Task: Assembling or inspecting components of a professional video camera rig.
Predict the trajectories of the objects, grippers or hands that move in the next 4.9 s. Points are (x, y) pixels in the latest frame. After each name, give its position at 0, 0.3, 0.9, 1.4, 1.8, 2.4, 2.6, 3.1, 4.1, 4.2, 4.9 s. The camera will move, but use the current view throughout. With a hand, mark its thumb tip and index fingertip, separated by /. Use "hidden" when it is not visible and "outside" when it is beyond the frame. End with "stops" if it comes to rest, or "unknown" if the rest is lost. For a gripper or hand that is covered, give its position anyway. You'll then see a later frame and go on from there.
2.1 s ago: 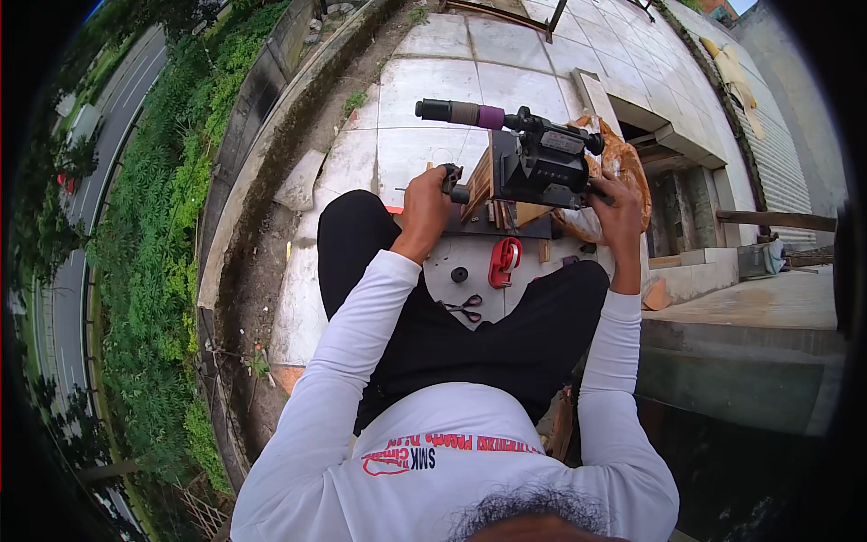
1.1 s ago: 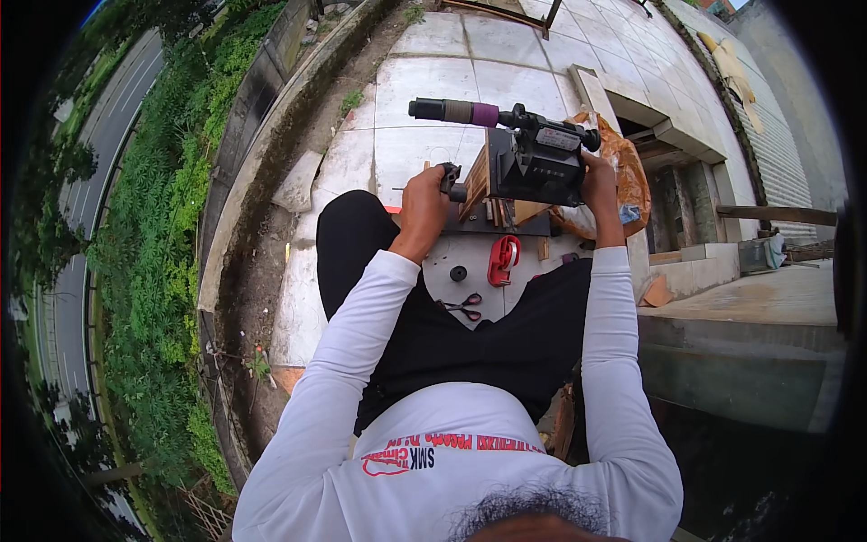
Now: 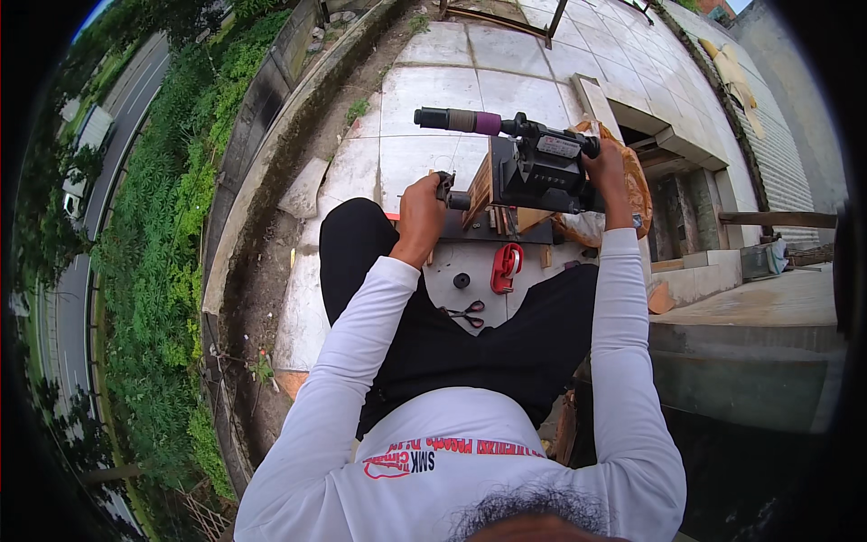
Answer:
black winding machine crank handle: (592, 148) (584, 185) (603, 150) (590, 155) (587, 195) (602, 149) (594, 141) (585, 176) (593, 149) (591, 154) (602, 162)
right hand: (577, 151)/(575, 141) (574, 187)/(573, 177) (600, 153)/(598, 138) (572, 166)/(572, 155) (581, 199)/(580, 186) (598, 151)/(596, 136) (586, 140)/(582, 126) (577, 186)/(574, 177) (579, 154)/(577, 142) (576, 165)/(576, 155) (600, 167)/(600, 151)

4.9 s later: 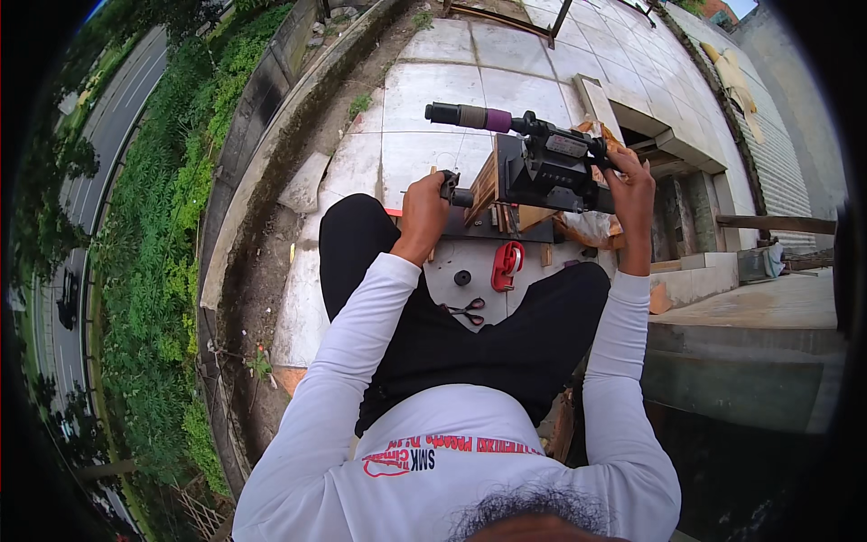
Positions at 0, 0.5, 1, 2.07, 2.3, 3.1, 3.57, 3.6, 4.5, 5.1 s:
black winding machine crank handle: (607, 163) (593, 153) (596, 197) (588, 185) (598, 196) (591, 157) (599, 195) (602, 192) (593, 169) (607, 156)
right hand: (605, 167)/(605, 152) (579, 157)/(577, 145) (590, 197)/(587, 184) (578, 191)/(576, 180) (593, 196)/(592, 180) (582, 167)/(577, 154) (594, 196)/(593, 181) (597, 193)/(596, 178) (574, 176)/(575, 167) (606, 162)/(605, 143)

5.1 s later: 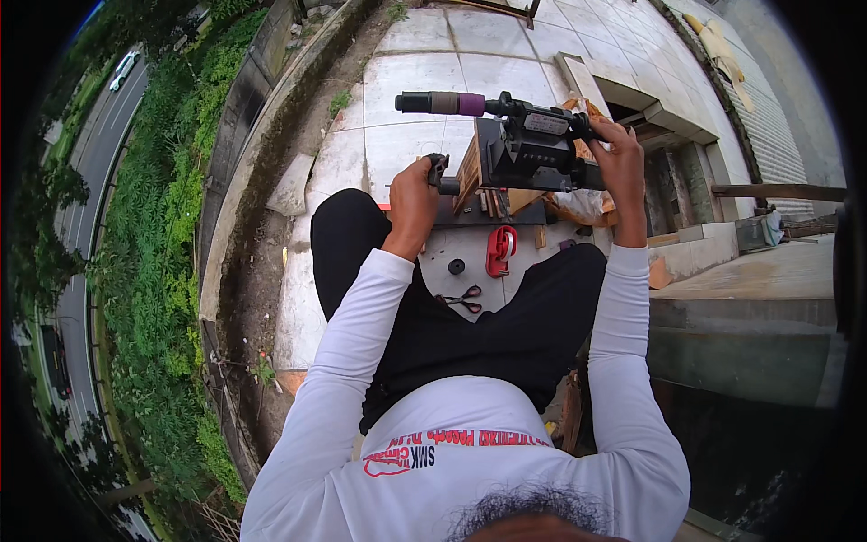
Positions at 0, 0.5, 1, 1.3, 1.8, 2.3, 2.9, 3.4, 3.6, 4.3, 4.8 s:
black winding machine crank handle: (592, 131) (576, 130) (588, 171) (592, 127) (570, 137) (592, 158) (578, 124) (580, 174) (588, 157) (582, 126) (583, 121)
left hand: (425, 178)/(431, 170) (425, 179)/(431, 168) (430, 176)/(437, 166) (425, 177)/(432, 166) (421, 180)/(428, 166) (421, 178)/(428, 164) (421, 179)/(428, 164) (417, 179)/(423, 165) (419, 178)/(424, 164) (436, 168)/(438, 150) (419, 189)/(425, 172)
right hand: (592, 137)/(589, 119) (561, 142)/(562, 130) (580, 172)/(579, 155) (588, 130)/(585, 116) (559, 151)/(561, 142) (589, 160)/(587, 145) (566, 126)/(563, 114) (574, 176)/(571, 163) (588, 163)/(586, 147) (564, 135)/(563, 122) (561, 189)/(567, 167)

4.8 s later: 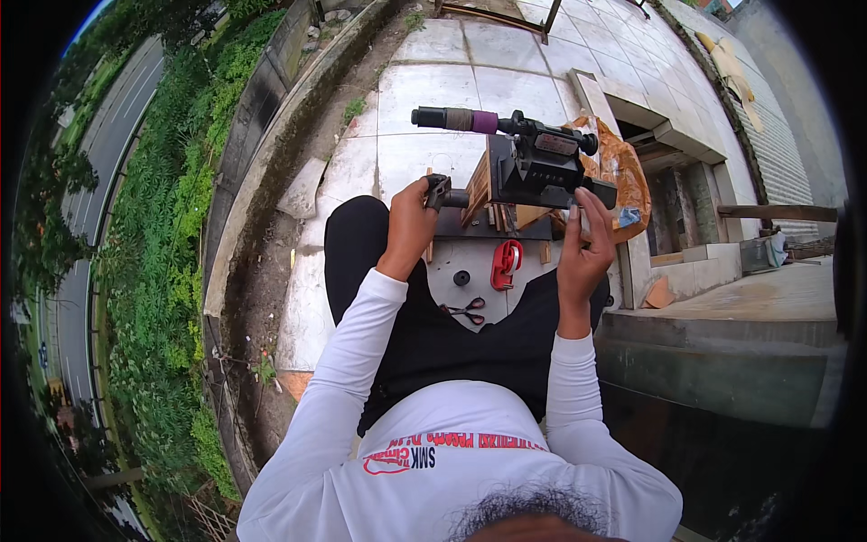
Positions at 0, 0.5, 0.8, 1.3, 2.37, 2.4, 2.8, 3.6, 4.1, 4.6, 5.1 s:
black winding machine crank handle: (588, 144) (588, 144) (588, 144) (588, 144) (588, 144) (588, 144) (588, 144) (595, 136) (578, 141) (568, 177) (577, 189)
left hand: (431, 202)/(437, 186) (419, 261)/(422, 245) (416, 251)/(419, 236) (373, 226)/(379, 214) (445, 271)/(443, 265) (444, 273)/(441, 265) (423, 245)/(428, 229) (446, 252)/(451, 242) (443, 211)/(451, 190) (443, 163)/(451, 146) (442, 160)/(450, 138)
right hand: (567, 208)/(573, 187) (491, 156)/(492, 147) (429, 162)/(439, 146) (414, 203)/(414, 197) (451, 214)/(439, 203) (451, 220)/(439, 209) (445, 255)/(434, 247) (597, 141)/(600, 124) (577, 140)/(574, 134) (565, 180)/(563, 170) (571, 191)/(571, 179)

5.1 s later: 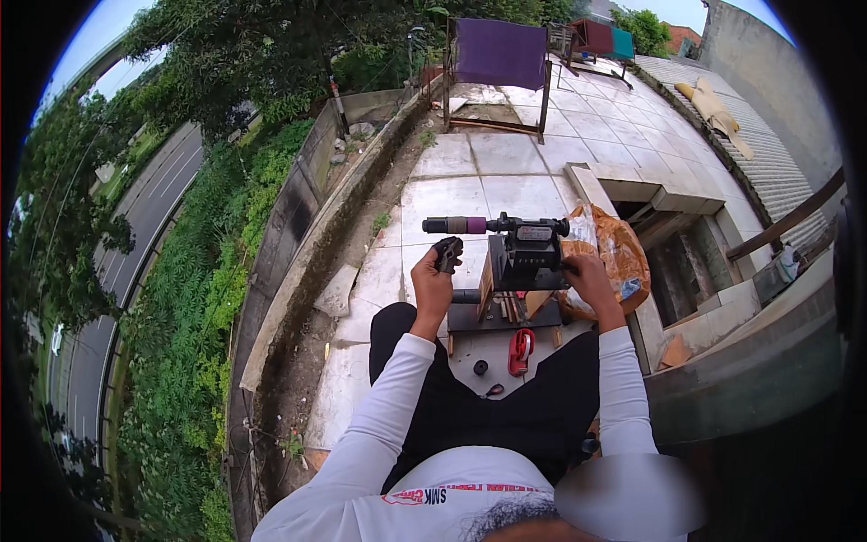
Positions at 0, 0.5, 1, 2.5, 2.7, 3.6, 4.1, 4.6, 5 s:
black winding machine crank handle: (569, 268) (573, 268) (562, 225) stops
left hand: (451, 257)/(456, 239) (453, 255)/(458, 237) (451, 263)/(456, 245) (444, 217)/(449, 217) (445, 213)/(448, 217) (442, 219)/(444, 219) (441, 211)/(448, 210) stops
right hand: (565, 272)/(564, 261) (571, 274)/(569, 262) (509, 262)/(509, 255) (451, 263)/(454, 259) (446, 261)/(452, 257) (446, 266)/(450, 264) (448, 290)/(465, 282) (459, 270)/(465, 265) (469, 235)/(464, 237)

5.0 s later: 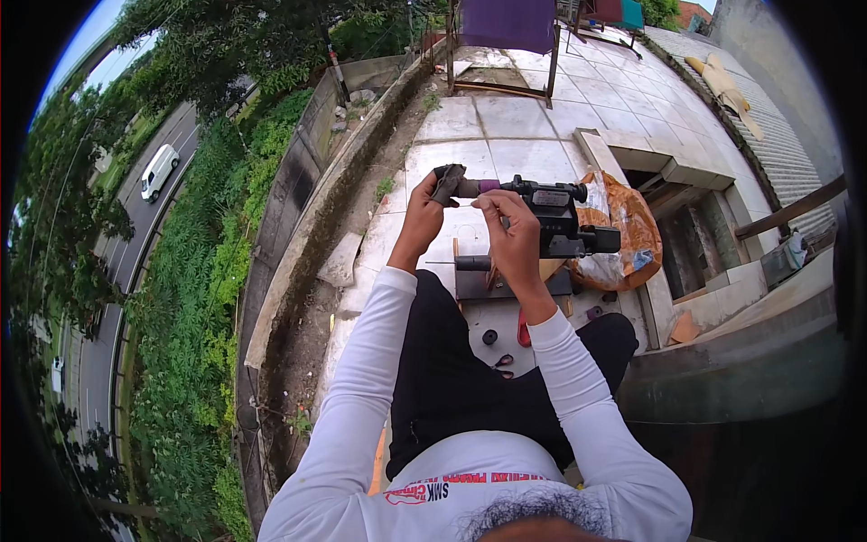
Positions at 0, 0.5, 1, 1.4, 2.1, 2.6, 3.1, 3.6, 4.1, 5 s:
red and black scissors: (503, 366) (503, 366) (503, 366) (503, 366) (503, 366) (497, 365) (503, 366) (523, 322) (510, 214) (494, 201)
left hand: (454, 180)/(464, 170) (458, 184)/(467, 171) (460, 184)/(464, 173) (460, 180)/(466, 171) (427, 189)/(429, 173) (383, 221)/(398, 216) (381, 216)/(393, 205) (452, 226)/(437, 211) (469, 233)/(467, 218) (465, 238)/(467, 225)
right hand: (484, 200)/(479, 202) (462, 223)/(469, 223) (458, 234)/(462, 232) (455, 234)/(464, 234) (522, 341)/(527, 341) (509, 372)/(506, 362) (512, 376)/(512, 371) (546, 352)/(529, 345) (555, 248)/(536, 234) (527, 206)/(513, 203)

